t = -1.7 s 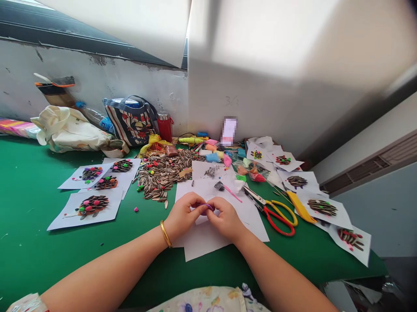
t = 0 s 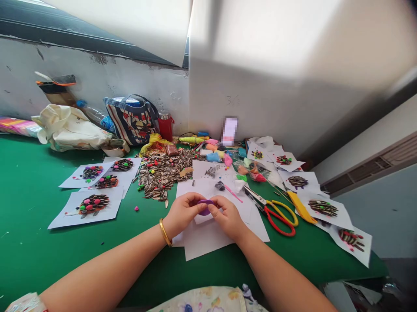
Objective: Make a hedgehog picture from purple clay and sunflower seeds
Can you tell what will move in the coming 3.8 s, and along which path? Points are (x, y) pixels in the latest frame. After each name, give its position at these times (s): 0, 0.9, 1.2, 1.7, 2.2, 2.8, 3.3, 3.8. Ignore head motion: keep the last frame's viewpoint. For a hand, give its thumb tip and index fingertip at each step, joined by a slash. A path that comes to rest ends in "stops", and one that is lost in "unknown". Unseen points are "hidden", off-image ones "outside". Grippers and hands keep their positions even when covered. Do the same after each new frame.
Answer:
left hand: (209, 204)/(206, 203) (209, 204)/(206, 205) (209, 205)/(207, 205) (207, 203)/(205, 202) (207, 204)/(207, 202) (207, 203)/(206, 198) (209, 207)/(206, 194) (206, 202)/(204, 200)

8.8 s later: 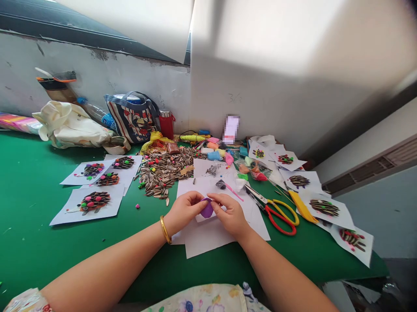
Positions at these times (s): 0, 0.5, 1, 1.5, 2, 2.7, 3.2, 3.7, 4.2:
left hand: (210, 202)/(206, 204) (209, 203)/(206, 204) (210, 203)/(208, 202) (209, 203)/(207, 201) (209, 203)/(209, 198) (209, 201)/(204, 199) (208, 199)/(204, 198) (207, 196)/(201, 197) (211, 202)/(206, 200)

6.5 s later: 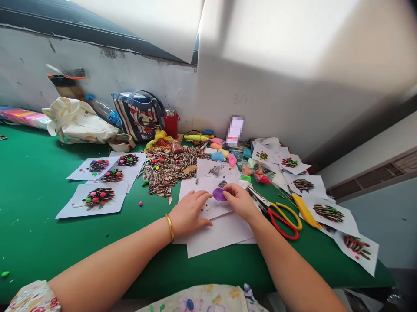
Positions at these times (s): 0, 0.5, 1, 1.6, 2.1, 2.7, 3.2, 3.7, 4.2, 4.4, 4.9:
purple clay piece: (220, 194) (220, 195) (214, 202) (215, 201) (217, 201) (217, 201) (218, 202) (218, 201) (216, 201) stops
left hand: (210, 223)/(214, 198) (207, 210)/(207, 215) (207, 216)/(206, 217) (206, 214)/(218, 207) (208, 214)/(222, 206) (212, 213)/(219, 209) (214, 213)/(223, 202) (216, 216)/(223, 201) (215, 218)/(220, 203) (210, 210)/(214, 197) (210, 211)/(212, 188)
right hand: (223, 191)/(222, 191) (224, 192)/(222, 192) (218, 199)/(216, 198) (219, 199)/(216, 200) (225, 195)/(219, 195) (229, 202)/(218, 195) (229, 203)/(220, 198) (230, 205)/(219, 198) (228, 205)/(216, 196) (227, 206)/(215, 197) (224, 204)/(213, 195)

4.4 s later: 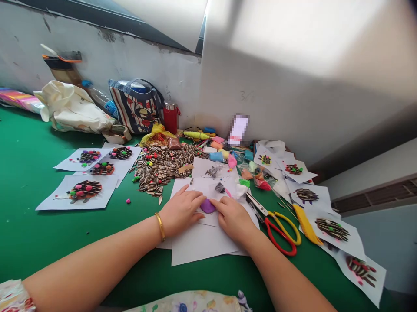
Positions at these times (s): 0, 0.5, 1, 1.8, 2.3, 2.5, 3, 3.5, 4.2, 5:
left hand: (202, 215)/(208, 201) (202, 216)/(207, 191) stops
right hand: (222, 211)/(210, 200) (219, 209)/(208, 199) (217, 208)/(206, 199) (212, 209)/(203, 204) (214, 209)/(203, 203) (212, 212)/(201, 207) (211, 214)/(201, 208) (210, 215)/(200, 211) (211, 216)/(200, 212) (213, 213)/(202, 209)

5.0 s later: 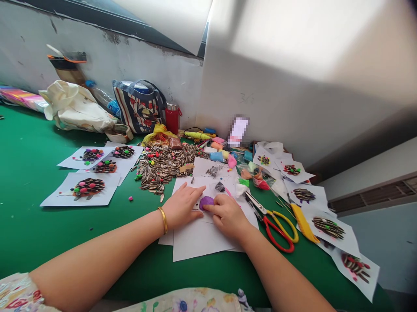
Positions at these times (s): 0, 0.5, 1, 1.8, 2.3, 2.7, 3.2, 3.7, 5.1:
right hand: (213, 211)/(203, 207) (214, 213)/(204, 210) (213, 214)/(202, 211) (213, 214)/(201, 210) (218, 207)/(208, 202) (208, 210)/(211, 199) (211, 206)/(213, 196) (210, 207)/(213, 194) (204, 205)/(206, 190)

